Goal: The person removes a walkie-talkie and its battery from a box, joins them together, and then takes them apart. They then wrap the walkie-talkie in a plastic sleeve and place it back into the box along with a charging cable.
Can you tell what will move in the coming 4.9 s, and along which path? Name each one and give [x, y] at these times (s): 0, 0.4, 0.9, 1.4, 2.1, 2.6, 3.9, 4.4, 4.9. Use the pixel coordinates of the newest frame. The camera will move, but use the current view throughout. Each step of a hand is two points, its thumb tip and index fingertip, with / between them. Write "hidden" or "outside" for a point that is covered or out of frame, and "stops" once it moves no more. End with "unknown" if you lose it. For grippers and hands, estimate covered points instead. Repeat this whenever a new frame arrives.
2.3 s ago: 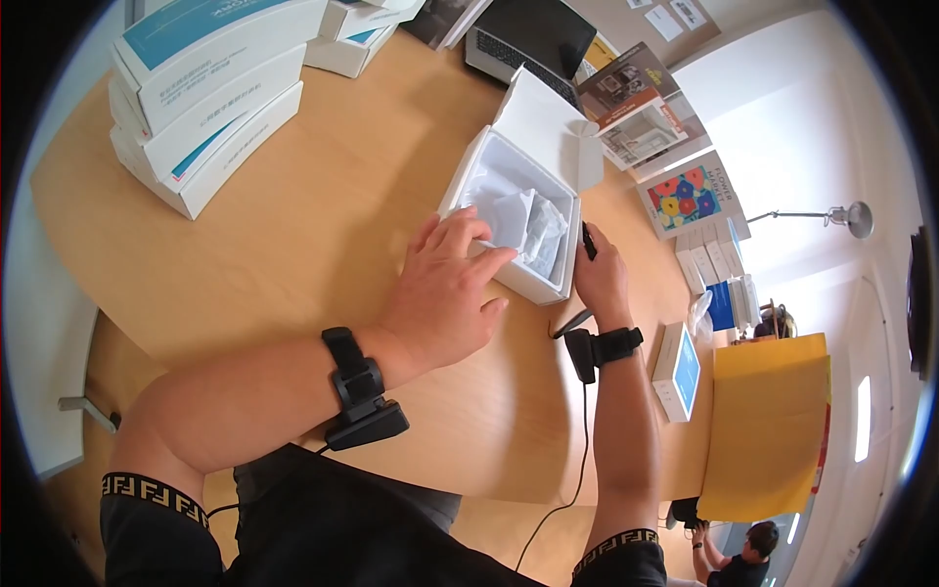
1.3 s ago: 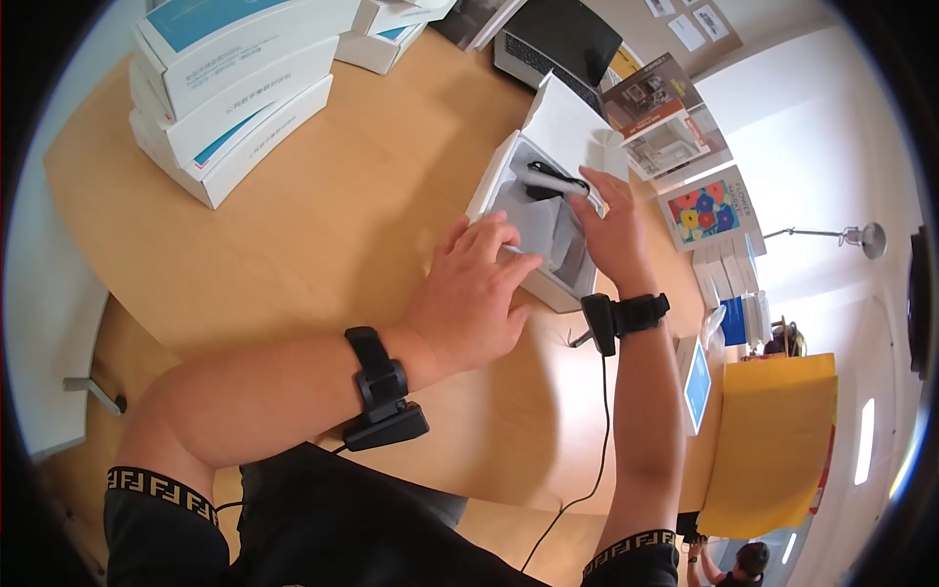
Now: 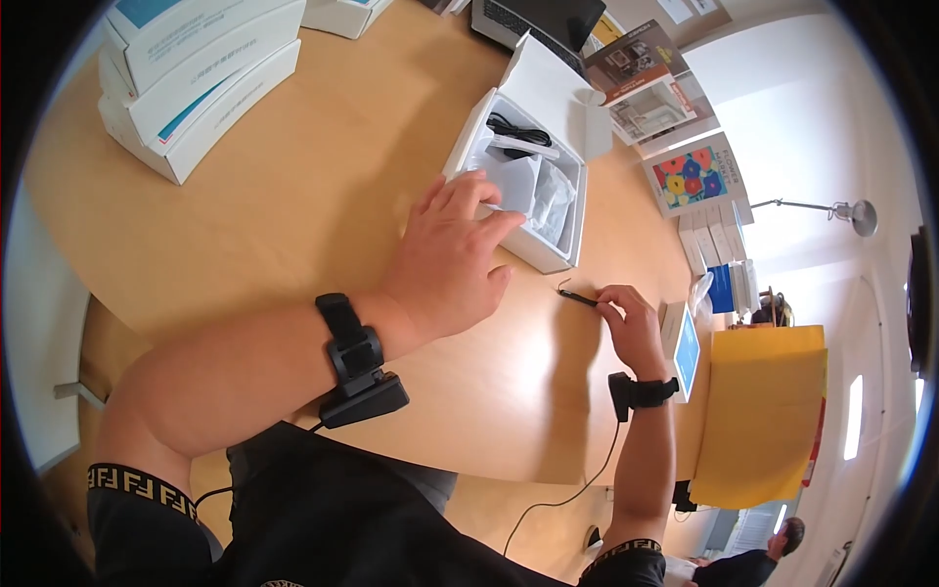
white and teal cardboard box: [522, 183] [522, 183] [522, 183] [522, 183] [534, 186] [541, 192] [530, 187] [548, 208] [548, 199]
black lanyard strap: [580, 298] [629, 240] [574, 144] [524, 157] [524, 157] [524, 157] [524, 157] hidden hidden
left hand: [499, 265]/[515, 218] [500, 266]/[517, 219] [497, 266]/[514, 221] [499, 266]/[515, 220] [505, 272]/[527, 228] [510, 268]/[531, 226] [492, 145]/[499, 130] [560, 55]/[558, 68] [517, 212]/[517, 153]
right hand: [604, 305]/[605, 299] [647, 252]/[643, 239] [601, 134]/[591, 122] [583, 133]/[584, 124] [615, 155]/[608, 143] [590, 208]/[611, 171] [604, 217]/[608, 194] [633, 216]/[609, 186] [611, 216]/[593, 202]

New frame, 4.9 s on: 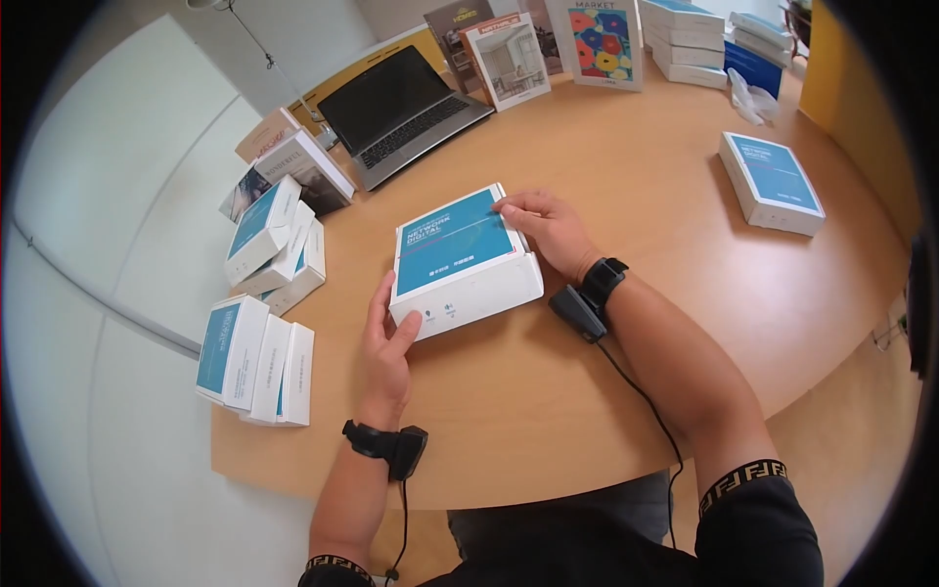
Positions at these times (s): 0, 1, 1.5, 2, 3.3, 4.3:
left hand: [414, 311]/[396, 274] [387, 312]/[399, 309] [392, 313]/[401, 308] [391, 314]/[395, 300] [403, 317]/[396, 300] [427, 325]/[420, 308]
right hand: [508, 208]/[496, 212] [539, 264]/[540, 293] [537, 280]/[530, 271] [541, 288]/[530, 282] [525, 315]/[528, 281] [536, 279]/[524, 242]

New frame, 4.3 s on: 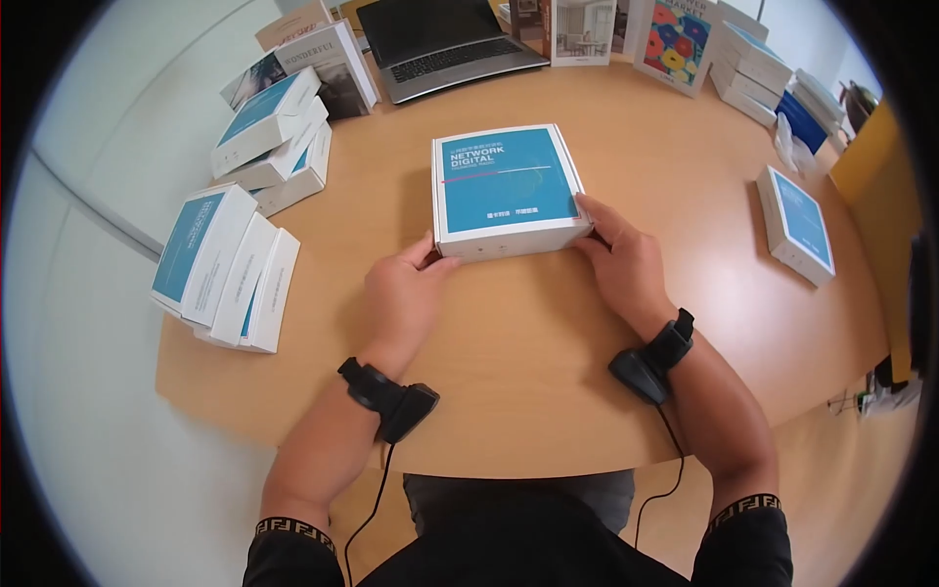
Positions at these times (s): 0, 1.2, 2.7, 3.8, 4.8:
white and teal cardboard box: [506, 188] [565, 199] [804, 217] stops
left hand: [450, 259]/[444, 238] [478, 286]/[477, 252] [425, 204]/[444, 207] [455, 214]/[462, 217] [449, 217]/[457, 218]
right hand: [582, 239]/[580, 197] [638, 213]/[635, 194] [398, 398]/[381, 336] [409, 341]/[387, 306] [401, 356]/[370, 322]

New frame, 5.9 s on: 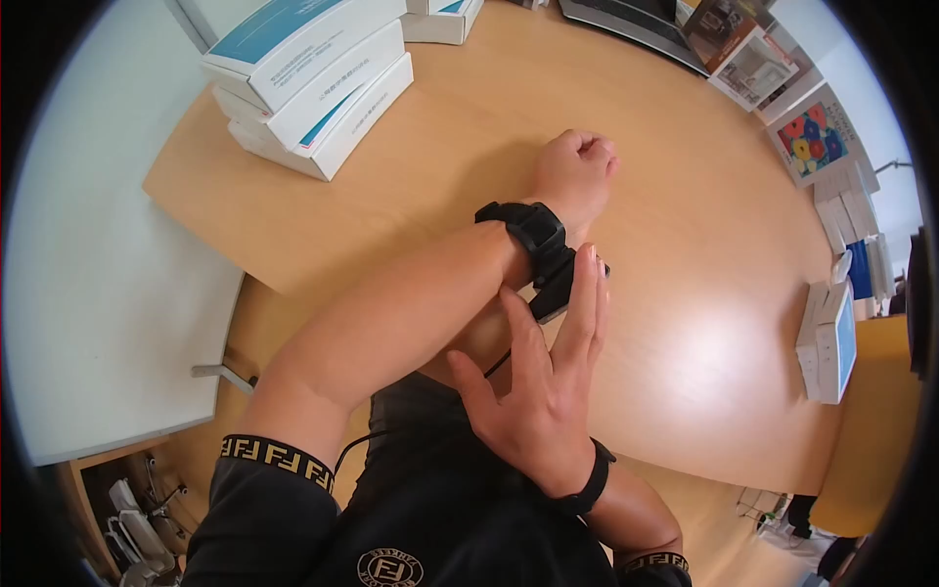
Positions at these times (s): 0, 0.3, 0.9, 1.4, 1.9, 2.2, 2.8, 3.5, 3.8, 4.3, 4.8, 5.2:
left hand: [608, 140]/[612, 147] [603, 141]/[610, 146] [609, 142]/[611, 150] [610, 142]/[613, 149] [606, 141]/[609, 148] [607, 140]/[609, 149] [613, 143]/[616, 150] [603, 137]/[612, 147] [603, 135]/[609, 142] [597, 131]/[605, 139] stops
right hand: [472, 355]/[512, 284] [475, 350]/[523, 277] [467, 415]/[479, 377] [444, 404]/[462, 388] [505, 341]/[540, 298] [519, 302]/[578, 230] [509, 331]/[530, 281] [478, 383]/[484, 320] [496, 349]/[479, 310] [514, 264]/[505, 242] [526, 245]/[524, 205] [516, 234]/[532, 210]

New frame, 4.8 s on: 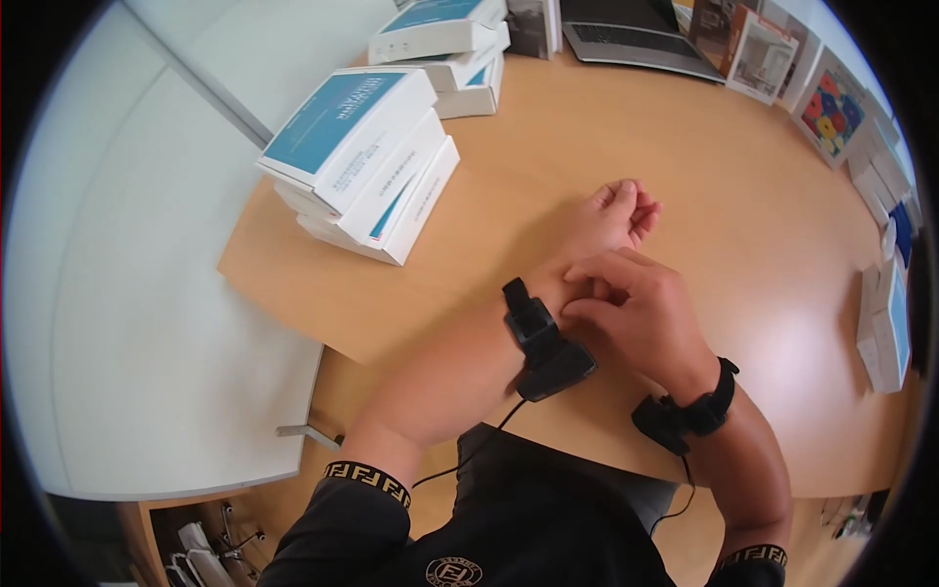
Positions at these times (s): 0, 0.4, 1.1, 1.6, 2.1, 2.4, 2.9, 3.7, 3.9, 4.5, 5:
white and teal cardboard box: [346, 129] [346, 129] [346, 129] [346, 129] [346, 129] [346, 129] [346, 129] [334, 113] [340, 116] [495, 146] [672, 217]
left hand: [627, 179]/[637, 188] [627, 180]/[639, 188] [628, 187]/[637, 195] [635, 186]/[647, 192] [648, 192]/[658, 203] [653, 199]/[662, 217] [500, 137]/[477, 126] [294, 165]/[280, 168] [314, 194]/[292, 179] [464, 293]/[435, 258] [616, 318]/[607, 230]
right hand: [580, 310]/[574, 275] [569, 303]/[580, 280] [557, 332]/[569, 310] [532, 362]/[549, 319] [552, 337]/[562, 294] [601, 294]/[603, 283] [675, 248]/[668, 262] [394, 72]/[411, 82] [420, 63]/[425, 75] [618, 127]/[578, 123] [762, 237]/[738, 211]

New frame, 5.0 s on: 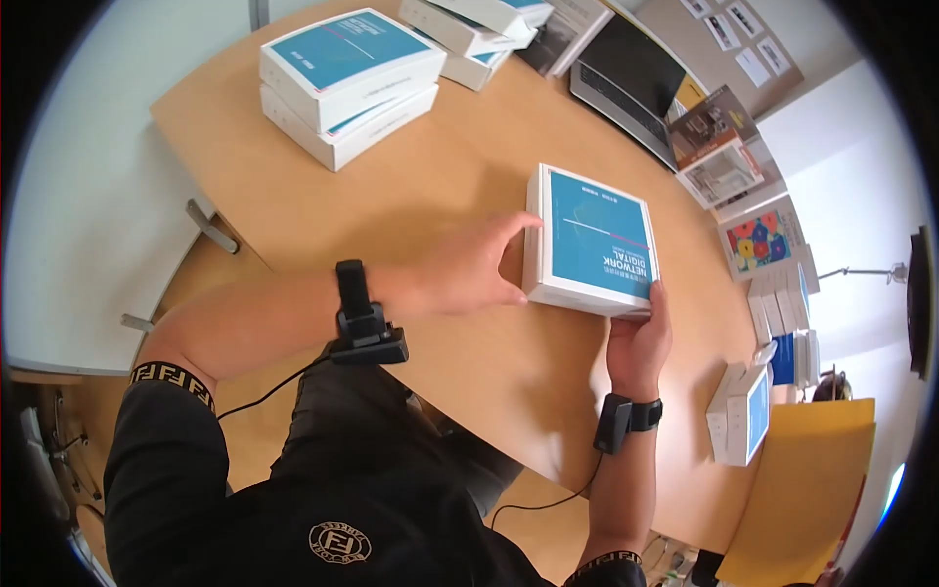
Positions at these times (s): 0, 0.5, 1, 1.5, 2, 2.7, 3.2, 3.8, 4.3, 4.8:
left hand: [517, 296]/[539, 222] [538, 269]/[551, 223] [552, 248]/[560, 218] [534, 230]/[539, 217] [526, 215]/[535, 205] [535, 249]/[551, 240] [552, 177]/[550, 163] [560, 189]/[565, 178] [557, 191]/[565, 183] [557, 213]/[556, 199]
right hand: [660, 287]/[646, 262] [600, 329]/[638, 269] [606, 314]/[651, 274] [630, 313]/[656, 282] [645, 318]/[663, 287] [663, 287]/[670, 285] [664, 293]/[665, 288] [673, 301]/[667, 295] [673, 310]/[670, 300] [664, 313]/[662, 293]

